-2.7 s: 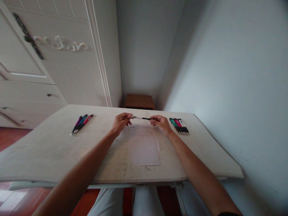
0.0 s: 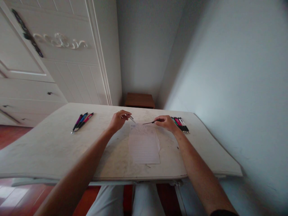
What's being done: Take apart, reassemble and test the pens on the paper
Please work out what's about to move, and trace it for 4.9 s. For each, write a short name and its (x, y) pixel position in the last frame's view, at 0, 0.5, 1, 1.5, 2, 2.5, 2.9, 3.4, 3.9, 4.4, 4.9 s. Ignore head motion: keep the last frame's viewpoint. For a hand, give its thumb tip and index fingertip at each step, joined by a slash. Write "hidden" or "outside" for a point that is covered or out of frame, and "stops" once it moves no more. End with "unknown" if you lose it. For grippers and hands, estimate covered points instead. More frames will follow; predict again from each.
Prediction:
black pen grip section: (155, 121) (156, 122) (157, 121) (161, 120) (163, 120) stops
left hand: (130, 115)/(132, 115) (129, 113)/(131, 113) (133, 114)/(130, 120) (134, 114)/(130, 120) (134, 114)/(130, 120) (129, 113)/(129, 114) (128, 117)/(129, 116) (128, 120)/(130, 118) (131, 120)/(132, 118) (137, 121)/(137, 120) (139, 126)/(141, 125)
right hand: (155, 122)/(153, 122) (157, 122)/(156, 122) (158, 122)/(156, 122) (163, 121)/(161, 121) (163, 121)/(161, 120) (162, 120)/(161, 120) (161, 121)/(161, 121) (162, 114)/(163, 113) (157, 124)/(156, 124) (155, 126)/(154, 127) (151, 126)/(150, 126)

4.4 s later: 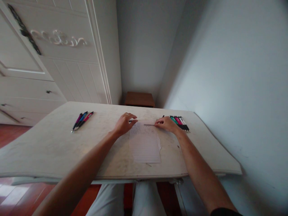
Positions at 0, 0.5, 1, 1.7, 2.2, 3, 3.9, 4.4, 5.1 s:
thin ink refill: (150, 125) (146, 125) (145, 124) (143, 125) stops
left hand: (137, 120)/(137, 119) (140, 125)/(141, 124) (138, 124)/(139, 124) (135, 123)/(136, 121) (124, 119)/(128, 122) (126, 120)/(129, 123) (135, 123)/(138, 123) (136, 123)/(137, 123) (132, 119)/(134, 121)
right hand: (155, 125)/(155, 126) (151, 125)/(151, 125) (153, 124)/(153, 125) (158, 120)/(159, 123) (154, 119)/(164, 126) (155, 130)/(161, 129) (157, 124)/(157, 125) (147, 124)/(146, 123) (146, 125)/(149, 127)

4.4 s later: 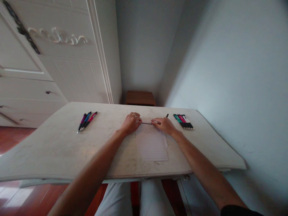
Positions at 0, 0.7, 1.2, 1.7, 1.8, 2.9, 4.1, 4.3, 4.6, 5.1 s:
thin ink refill: (148, 124) (147, 123) (148, 121) (148, 121) (148, 121) (152, 119) (152, 120) (152, 121) (149, 122) (147, 122)
left hand: (141, 122)/(142, 122) (137, 118)/(138, 119) (136, 118)/(138, 119) (137, 118)/(138, 120) (137, 118)/(138, 120) (135, 120)/(138, 117) (138, 118)/(140, 115) (139, 120)/(142, 115) (141, 123)/(144, 119) (141, 122)/(144, 118)
right hand: (152, 122)/(150, 122) (151, 124)/(153, 125) (153, 122)/(154, 123) (152, 122)/(154, 123) (153, 122)/(154, 123) (156, 120)/(155, 121) (156, 121)/(158, 123) (156, 122)/(158, 123) (154, 123)/(156, 125) (153, 123)/(154, 125)

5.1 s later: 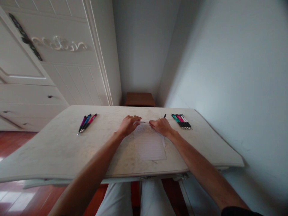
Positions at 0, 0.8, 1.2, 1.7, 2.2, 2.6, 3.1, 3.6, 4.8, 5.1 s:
right hand: (151, 123)/(152, 125) (150, 125)/(151, 126) (150, 123)/(150, 125) (161, 114)/(162, 119) (161, 124)/(160, 126) (157, 121)/(156, 122) (156, 122)/(156, 122) (155, 122)/(154, 123) (165, 110)/(162, 111) (164, 114)/(165, 112)

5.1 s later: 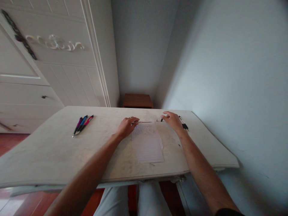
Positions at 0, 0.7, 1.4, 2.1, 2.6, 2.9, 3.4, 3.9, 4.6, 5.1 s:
white pen barrel with clip: (136, 123) (136, 121) (138, 122) (139, 123) (139, 120) (140, 120) (140, 119) (142, 117) stops
black pen grip section: (162, 119) (153, 118) (150, 121) (146, 122) (146, 120) (147, 120) (148, 119) (151, 118) stops
left hand: (137, 122)/(140, 121) (136, 121)/(138, 120) (138, 121)/(140, 120) (140, 123)/(143, 122) (142, 123)/(141, 114) (138, 117)/(138, 122) (141, 119)/(137, 113) (140, 120)/(139, 114) (139, 119)/(138, 115) (138, 116)/(138, 120)
right hand: (162, 115)/(163, 113) (155, 120)/(155, 118) (152, 122)/(152, 121) (148, 122)/(148, 123) (148, 120)/(148, 121) (149, 120)/(149, 122) (150, 119)/(149, 120) (152, 117)/(152, 119) stops

